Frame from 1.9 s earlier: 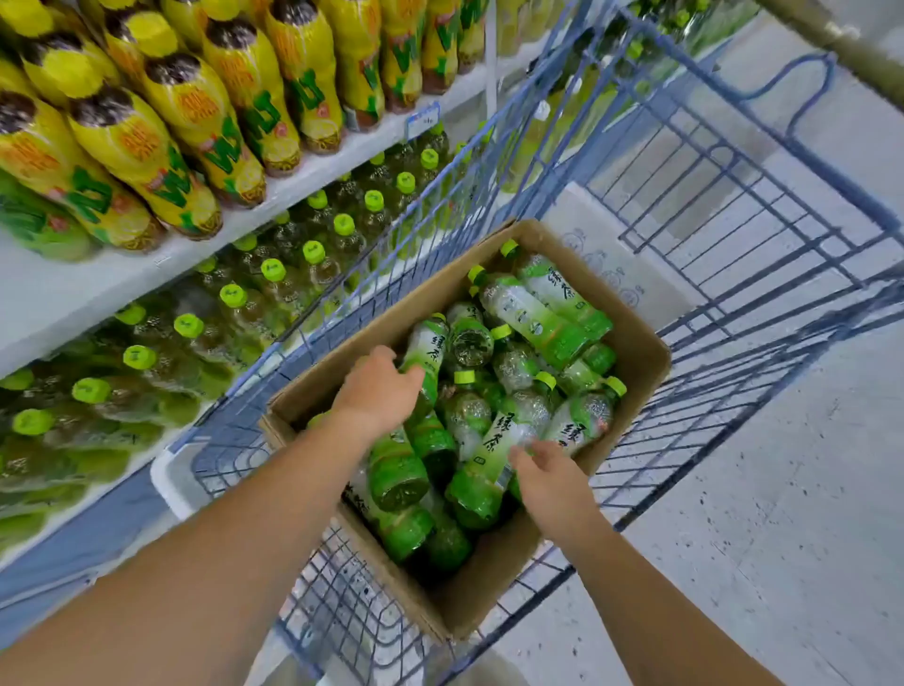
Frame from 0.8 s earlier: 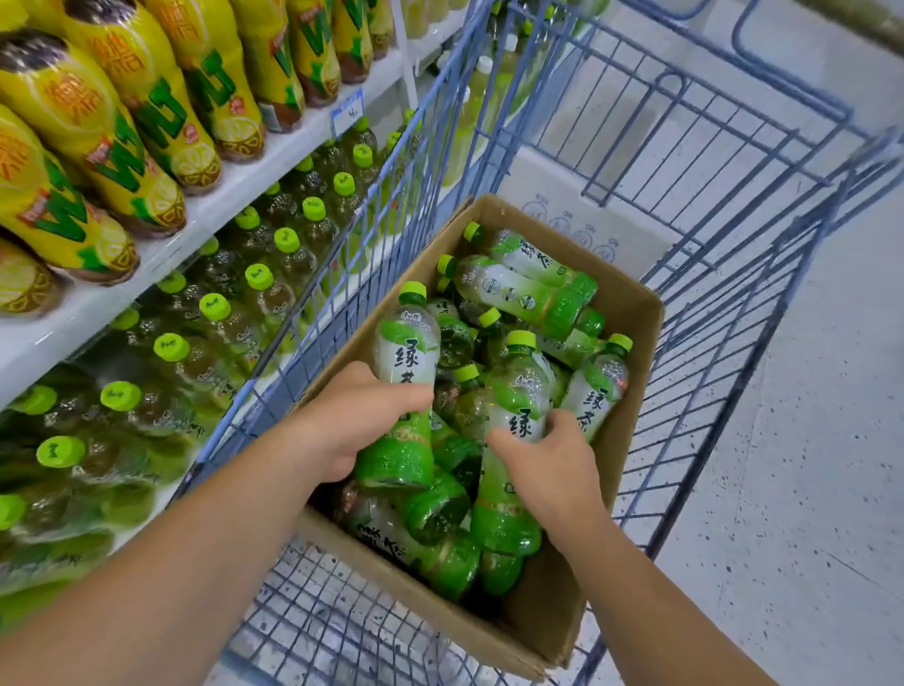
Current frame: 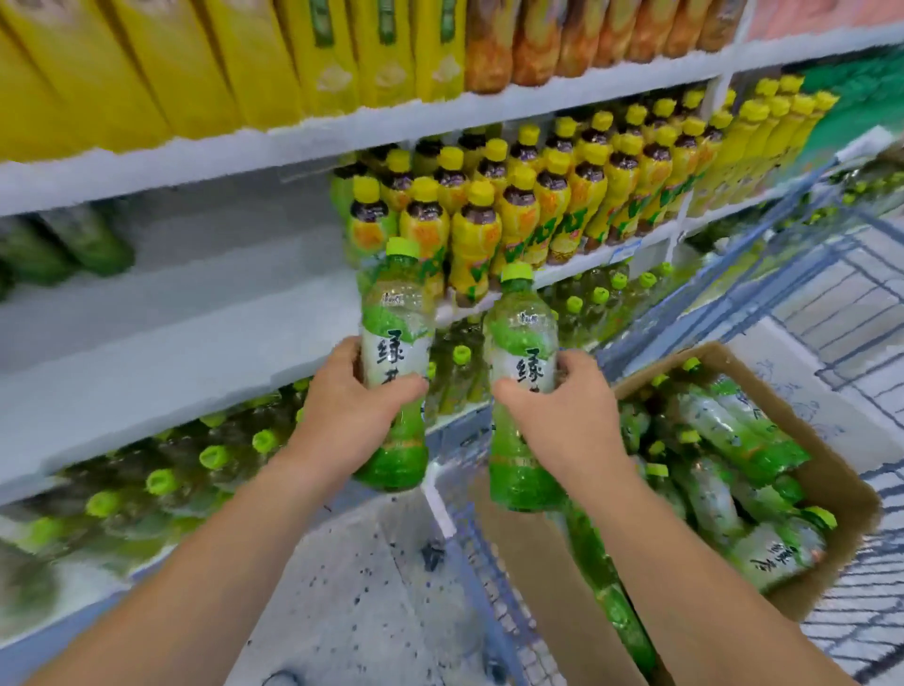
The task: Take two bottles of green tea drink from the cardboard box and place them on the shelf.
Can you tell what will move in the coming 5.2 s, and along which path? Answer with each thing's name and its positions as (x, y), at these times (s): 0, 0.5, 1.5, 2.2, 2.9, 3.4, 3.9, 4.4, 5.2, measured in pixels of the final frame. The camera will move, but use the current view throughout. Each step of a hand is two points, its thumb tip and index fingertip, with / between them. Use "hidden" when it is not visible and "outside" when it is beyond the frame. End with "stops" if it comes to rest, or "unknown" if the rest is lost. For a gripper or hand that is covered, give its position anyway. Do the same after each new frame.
green tea bottle: (395, 365) (67, 372) (109, 284) (126, 241) (117, 208) (112, 209) (112, 213) (94, 233) (94, 233)
green tea bottle: (524, 385) (215, 350) (206, 269) (198, 228) (188, 183) (184, 181) (183, 180) (193, 218) (193, 218)
left hand: (416, 383)/(392, 356) (133, 394)/(101, 364) (166, 299)/(127, 270) (179, 272)/(142, 256) (162, 241)/(137, 242) (161, 239)/(142, 246) (154, 240)/(137, 243) (146, 273)/(130, 265) (70, 450)/(96, 448)
right hand: (489, 378)/(518, 367) (202, 361)/(232, 341) (199, 286)/(208, 265) (198, 282)/(207, 266) (194, 238)/(212, 222) (197, 233)/(207, 213) (201, 228)/(225, 216) (204, 254)/(214, 244) (227, 407)/(256, 395)

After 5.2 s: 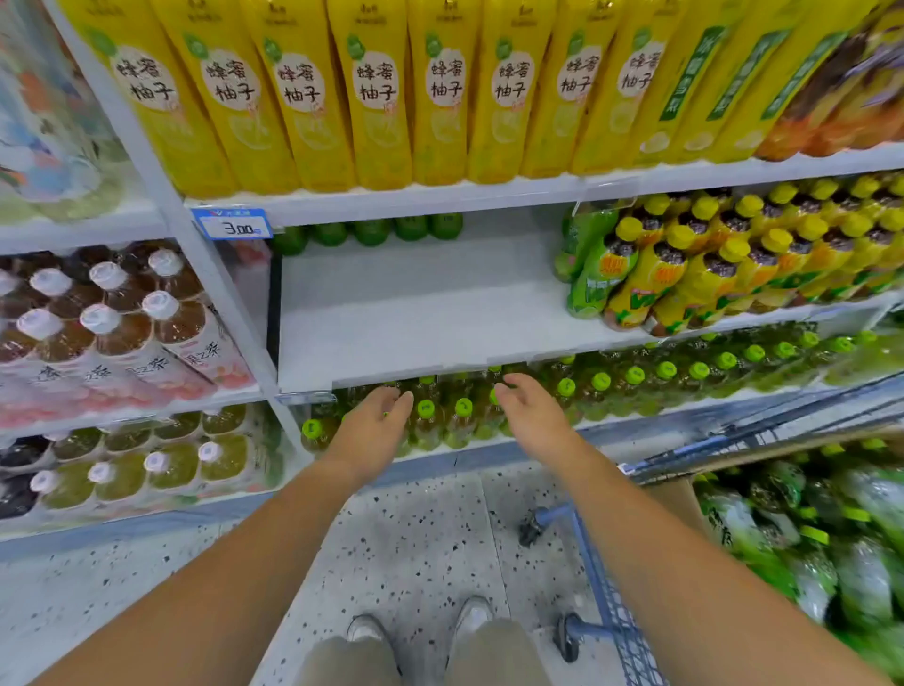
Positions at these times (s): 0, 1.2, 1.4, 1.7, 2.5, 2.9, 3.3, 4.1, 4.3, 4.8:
green tea bottle: hidden (768, 552) (768, 552) (768, 552) (766, 568) (763, 568) (783, 565) (676, 488) (591, 442) (446, 371)
green tea bottle: hidden (817, 613) (817, 613) (817, 613) (822, 595) (813, 592) (843, 587) (795, 517) (706, 467) (527, 391)
left hand: (409, 395)/(402, 392) (884, 602)/(807, 572) (856, 587)/(789, 556) (792, 554)/(781, 567) (810, 582)/(753, 575) (813, 580)/(750, 569) (825, 594)/(770, 574) (703, 493)/(680, 476) (609, 445)/(598, 431) (467, 379)/(442, 364)
right hand: (500, 389)/(505, 381) outside outside (871, 617)/(870, 605) (810, 590)/(837, 587) (795, 569)/(817, 568) (838, 562)/(824, 555) (784, 519)/(745, 490) (696, 468)/(677, 445) (518, 394)/(520, 365)

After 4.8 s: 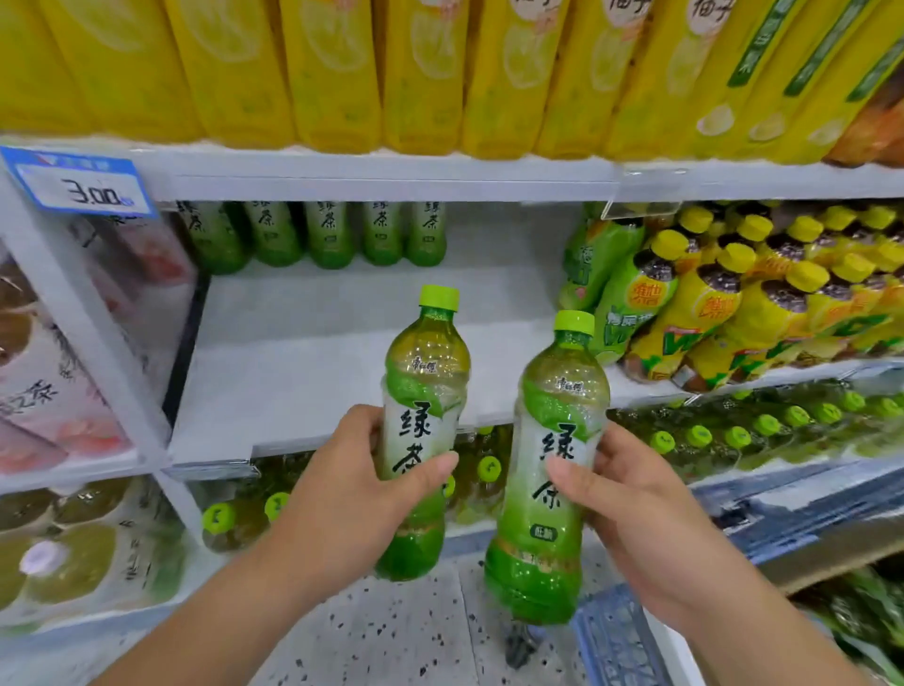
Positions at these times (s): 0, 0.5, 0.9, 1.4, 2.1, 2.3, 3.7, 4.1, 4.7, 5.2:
green tea bottle: (427, 231) (427, 231) (427, 231) (427, 231) (427, 231) (427, 231) (427, 231) (427, 231) (427, 205) (431, 203)
green tea bottle: (420, 431) (452, 313) (459, 298) (461, 280) (485, 224) (486, 219) (492, 211) (492, 216) (466, 220) (466, 220)
green tea bottle: (551, 467) (545, 315) (539, 305) (536, 288) (531, 221) (529, 217) (523, 203) stops
left hand: (454, 444)/(414, 420) (477, 359)/(447, 326) (481, 344)/(456, 311) (464, 356)/(447, 329) (487, 273)/(465, 268) (484, 262)/(459, 256) (480, 251)/(461, 250) (482, 252)/(463, 260) (437, 253)/(414, 241) (437, 246)/(404, 237)
right hand: (538, 472)/(535, 423) (528, 344)/(536, 303) (520, 348)/(528, 301) (497, 340)/(518, 321) (512, 262)/(530, 249) (514, 254)/(531, 244) (510, 239)/(515, 238) (510, 240)/(525, 238) (476, 256)/(487, 254) (466, 251)/(482, 267)

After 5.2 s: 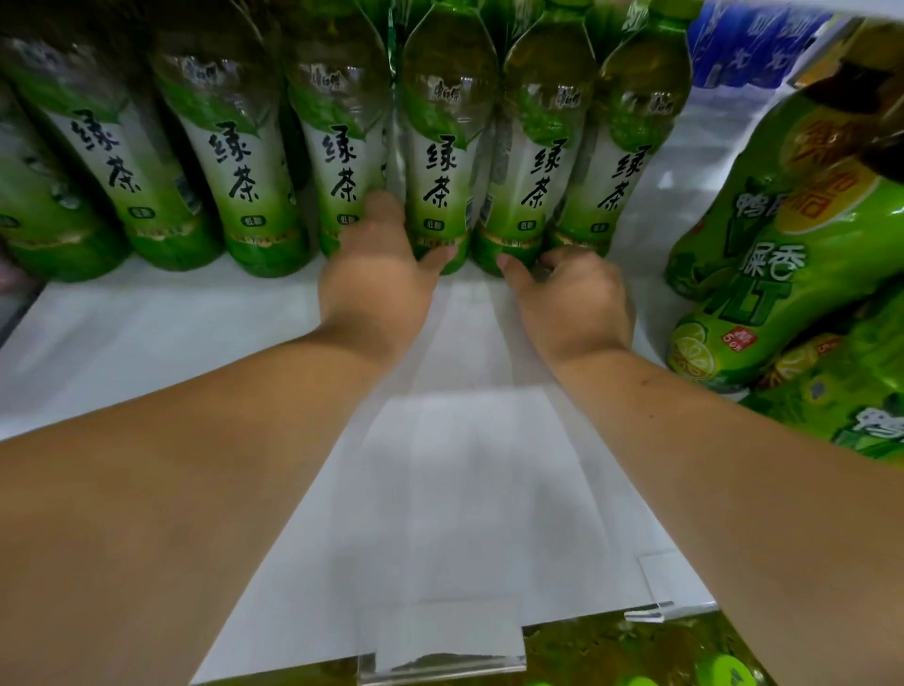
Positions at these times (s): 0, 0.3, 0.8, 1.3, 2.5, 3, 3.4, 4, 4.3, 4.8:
green tea bottle: (444, 149) (444, 154) (433, 189) stops
green tea bottle: (619, 156) (621, 162) (605, 195) stops
left hand: (454, 242)/(398, 225) (439, 249)/(401, 233) (418, 319)/(388, 310) outside unknown
right hand: (506, 251)/(531, 281) (515, 250)/(528, 267) (511, 338)/(523, 339) outside unknown

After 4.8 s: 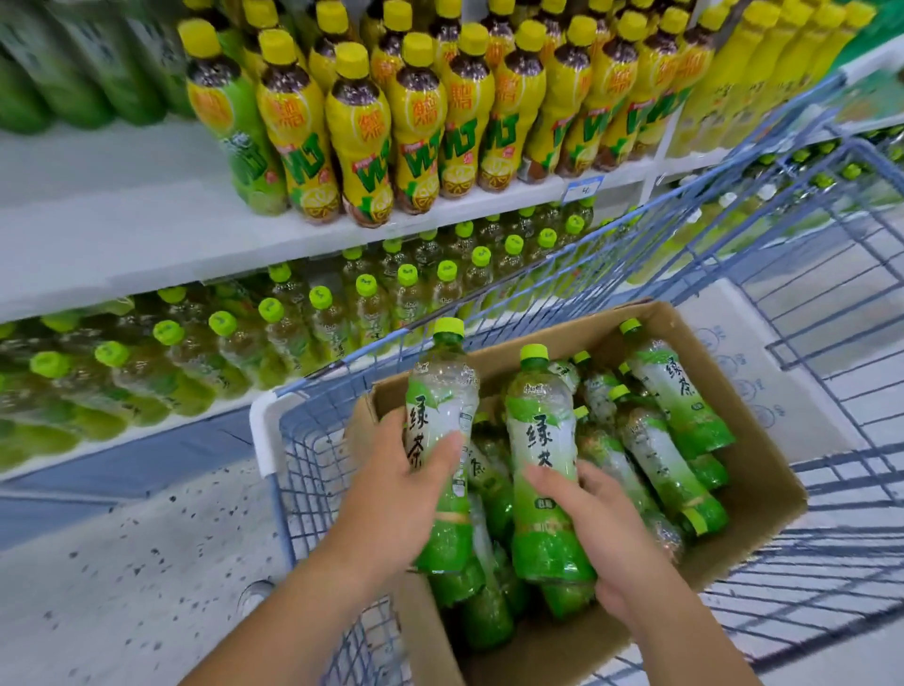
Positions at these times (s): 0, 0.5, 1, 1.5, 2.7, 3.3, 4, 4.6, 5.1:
green tea bottle: (441, 446) (146, 391) outside outside outside outside outside outside outside
green tea bottle: (544, 464) (335, 405) outside outside outside outside outside outside outside
left hand: (453, 432)/(446, 409) (193, 393)/(157, 377) outside outside outside outside outside outside outside
right hand: (515, 465)/(516, 456) (324, 426)/(326, 411) outside outside outside outside outside outside outside

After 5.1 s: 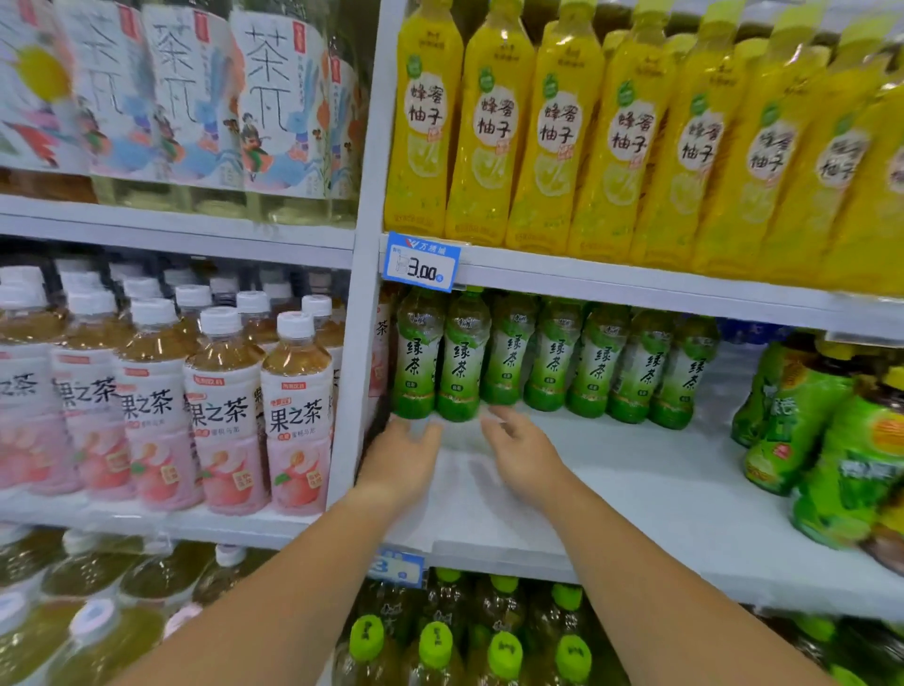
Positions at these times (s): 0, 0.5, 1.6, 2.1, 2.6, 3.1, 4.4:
left hand: (437, 420)/(418, 422) (482, 435)/(443, 451) unknown
right hand: (483, 413)/(489, 404) (584, 447)/(580, 462) unknown

